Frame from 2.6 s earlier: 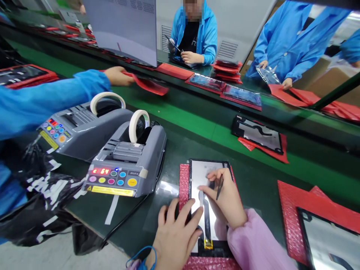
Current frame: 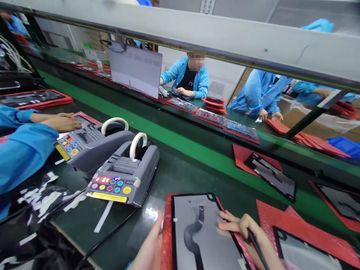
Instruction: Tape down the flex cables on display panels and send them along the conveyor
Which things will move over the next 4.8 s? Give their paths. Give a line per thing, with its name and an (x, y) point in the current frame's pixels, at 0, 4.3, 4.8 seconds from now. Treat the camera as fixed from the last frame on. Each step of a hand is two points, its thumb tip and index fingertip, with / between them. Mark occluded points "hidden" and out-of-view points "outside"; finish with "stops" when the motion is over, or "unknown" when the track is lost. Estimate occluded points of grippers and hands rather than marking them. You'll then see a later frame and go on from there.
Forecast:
red bubble wrap sleeve: (200, 238) (197, 251) (197, 251)
left hand: (168, 221)/(186, 225) outside (100, 230)/(110, 230)

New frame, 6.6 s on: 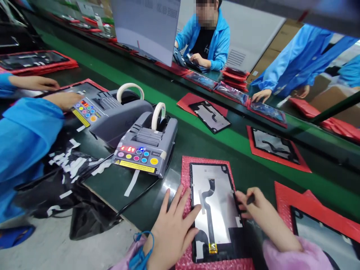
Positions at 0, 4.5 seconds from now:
display panel with flex cable: (216, 210) (251, 139)
red bubble wrap sleeve: (210, 212) (231, 130)
black tweezers: (250, 200) outside
left hand: (195, 227)/(201, 207) (203, 245)/(218, 235)
right hand: (237, 189)/(240, 191) (295, 254)/(285, 250)

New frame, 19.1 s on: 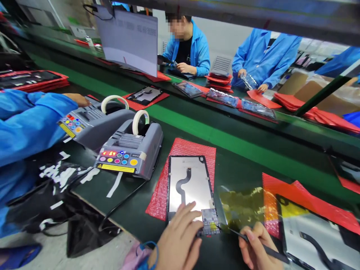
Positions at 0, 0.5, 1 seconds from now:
black tweezers: (259, 245) (221, 246) (217, 243)
small yellow tape piece: (213, 226) (188, 230) (187, 230)
left hand: (192, 237)/(204, 227) (180, 237)/(186, 226) (180, 236)/(181, 232)
right hand: (248, 230)/(251, 246) (204, 231)/(209, 246) (201, 229)/(206, 243)

